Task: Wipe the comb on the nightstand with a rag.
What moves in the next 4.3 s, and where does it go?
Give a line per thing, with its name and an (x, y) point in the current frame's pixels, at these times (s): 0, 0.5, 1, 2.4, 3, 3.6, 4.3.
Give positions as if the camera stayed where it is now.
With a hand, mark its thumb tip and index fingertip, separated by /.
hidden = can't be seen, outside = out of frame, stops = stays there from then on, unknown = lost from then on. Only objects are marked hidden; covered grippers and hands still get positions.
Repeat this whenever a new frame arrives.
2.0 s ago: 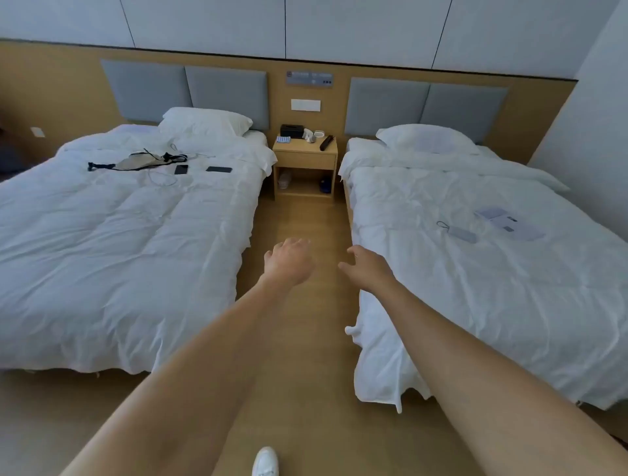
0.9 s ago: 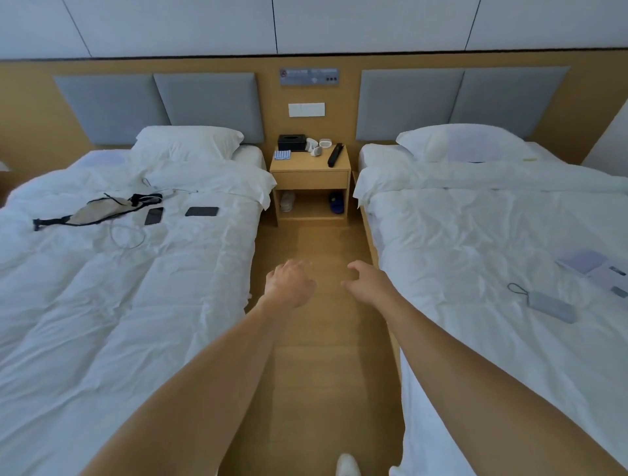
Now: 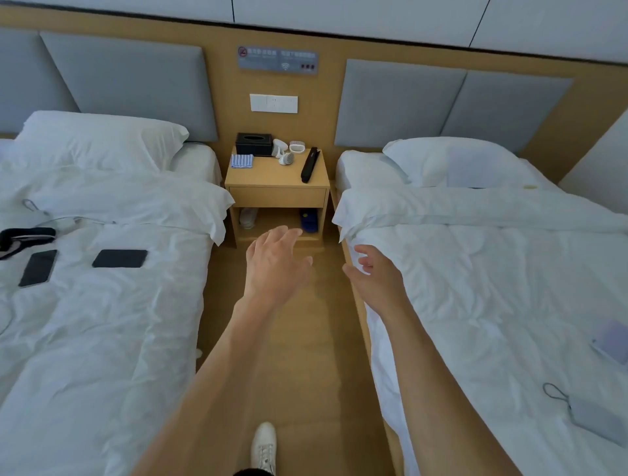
blue and white striped rag: (241, 161) (241, 161) (241, 161) (241, 161) (244, 160) (250, 167) (268, 109)
white loop-handled brush: (286, 158) (286, 158) (286, 158) (286, 158) (286, 158) (288, 164) (279, 118)
left hand: (309, 256)/(298, 227) (285, 185)/(281, 166) (293, 139)/(287, 122) (263, 134)/(259, 132) (244, 159)/(241, 156) (247, 166)/(247, 165) (267, 109)/(268, 104)
right hand: (345, 261)/(355, 243) (304, 182)/(314, 171) (302, 137)/(308, 129) (288, 123)/(291, 124) (283, 151)/(289, 150) (283, 158)/(288, 158) (279, 112)/(277, 108)

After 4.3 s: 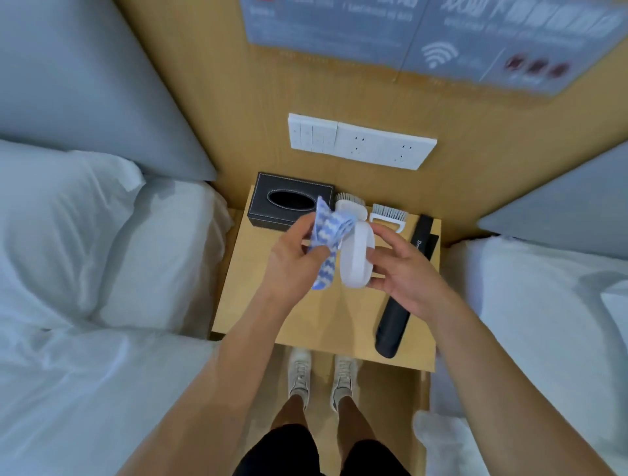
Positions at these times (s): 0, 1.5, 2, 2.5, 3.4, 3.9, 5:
blue and white striped rag: (329, 236) (463, 170) (446, 281) (432, 248) (424, 116) (495, 120) (481, 229)
white loop-handled brush: (357, 253) (456, 219) (456, 215) (452, 181) (425, 214) (517, 188) (555, 158)
left hand: (323, 248)/(331, 219) (427, 199)/(483, 179) (471, 321)/(479, 243) (476, 238)/(441, 205) (424, 144)/(428, 122) (480, 196)/(539, 185) (536, 231)/(525, 204)
right hand: (361, 250)/(357, 226) (464, 210)/(459, 169) (464, 207)/(465, 177) (442, 205)/(454, 172) (457, 239)/(408, 162) (548, 190)/(483, 117) (589, 169)/(548, 99)

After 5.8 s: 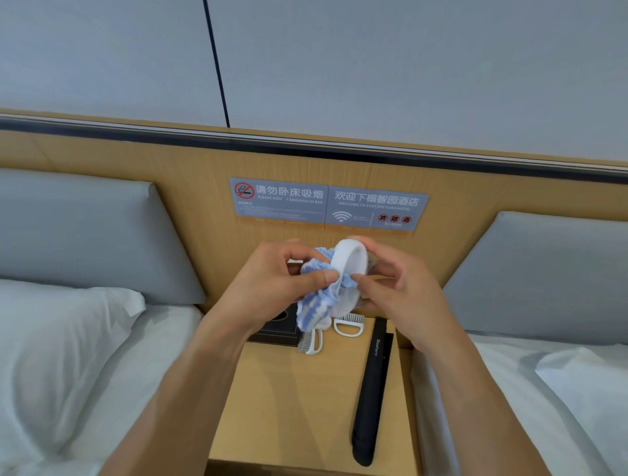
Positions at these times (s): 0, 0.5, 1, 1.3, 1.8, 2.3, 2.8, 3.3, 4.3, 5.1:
blue and white striped rag: (319, 292) (320, 294) (303, 295) (322, 299) (323, 299) (285, 334) (245, 361) (254, 360) (264, 351) (335, 294)
white loop-handled brush: (348, 273) (349, 273) (332, 293) (347, 273) (352, 293) (340, 341) (280, 370) (275, 358) stops
white loop-handled brush: hidden hidden hidden hidden hidden (316, 317) (316, 317) (316, 317) (311, 352) (351, 313)
left hand: (335, 272)/(332, 271) (340, 280)/(335, 274) (340, 250)/(311, 273) (348, 283)/(340, 277) (340, 329)/(336, 305) (291, 338)/(284, 333) (250, 362)/(246, 359) (259, 361)/(252, 357) (265, 354)/(262, 343) (334, 302)/(343, 293)
right hand: (351, 275)/(344, 240) (351, 276)/(346, 242) (334, 292)/(328, 252) (347, 283)/(350, 251) (358, 293)/(356, 275) (345, 340)/(348, 320) (286, 374)/(291, 371) (279, 358)/(282, 358) (319, 364)/(321, 359) (355, 296)/(341, 296)

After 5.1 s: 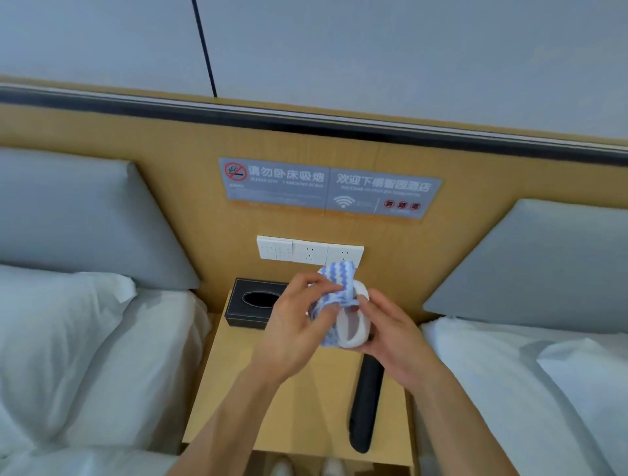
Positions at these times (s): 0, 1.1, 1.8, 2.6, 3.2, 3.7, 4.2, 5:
blue and white striped rag: (336, 294) (350, 298) (351, 331) (296, 313) (340, 282) (336, 315) (338, 332) (321, 326)
white loop-handled brush: (353, 316) (371, 305) (377, 283) (354, 318) (360, 296) (369, 294) (377, 285) (364, 270)
left hand: (335, 304)/(345, 292) (346, 282)/(371, 271) (369, 321)/(363, 293) (319, 304)/(341, 288) (341, 280)/(350, 264) (338, 301)/(361, 301) (357, 325)/(369, 295) (353, 302)/(348, 291)
right hand: (358, 295)/(342, 294) (373, 289)/(358, 268) (375, 263)/(365, 258) (360, 307)/(343, 291) (357, 286)/(345, 257) (367, 284)/(355, 258) (377, 271)/(366, 253) (373, 262)/(369, 231)

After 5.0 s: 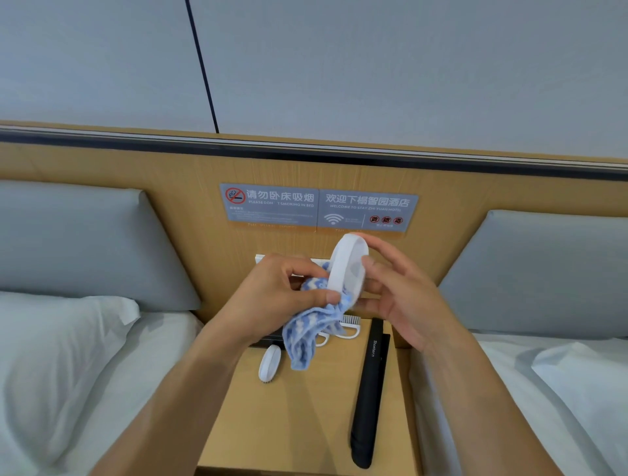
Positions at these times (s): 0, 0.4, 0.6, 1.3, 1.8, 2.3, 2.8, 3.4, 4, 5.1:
blue and white striped rag: (312, 319) (305, 311) (302, 299) (296, 304) (300, 300) (308, 323) (285, 303) (250, 350) (253, 375) (259, 362)
white loop-handled brush: (347, 270) (342, 278) (334, 282) (330, 288) (325, 290) (331, 293) (326, 307) (298, 361) stops
white loop-handled brush: (319, 338) (319, 338) (319, 338) (319, 338) (319, 338) (319, 338) (319, 338) (319, 338) (319, 338) (312, 323)
left hand: (339, 297)/(334, 288) (332, 283)/(329, 280) (330, 264)/(325, 265) (327, 273)/(322, 279) (321, 266)/(315, 279) (329, 314)/(323, 302) (294, 305)/(292, 287) (257, 343)/(247, 325) (258, 368)/(250, 354) (261, 349)/(255, 342)
right hand: (355, 263)/(351, 238) (347, 279)/(339, 244) (341, 280)/(331, 246) (338, 288)/(326, 250) (331, 292)/(327, 251) (339, 295)/(337, 276) (336, 309)/(334, 295) (305, 368)/(307, 364) (301, 365)/(304, 361) (314, 329)/(316, 326)

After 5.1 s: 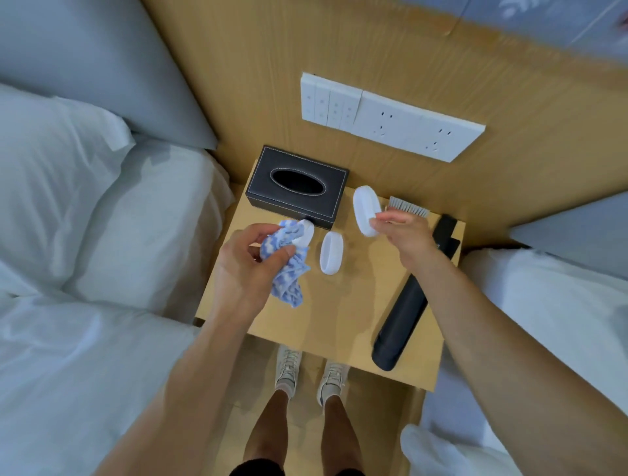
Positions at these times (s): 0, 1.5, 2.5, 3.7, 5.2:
blue and white striped rag: (286, 261) outside (591, 262) hidden outside
white loop-handled brush: (367, 211) outside outside outside outside
left hand: (291, 243)/(283, 229) outside outside unknown
right hand: (368, 220)/(372, 217) outside unknown

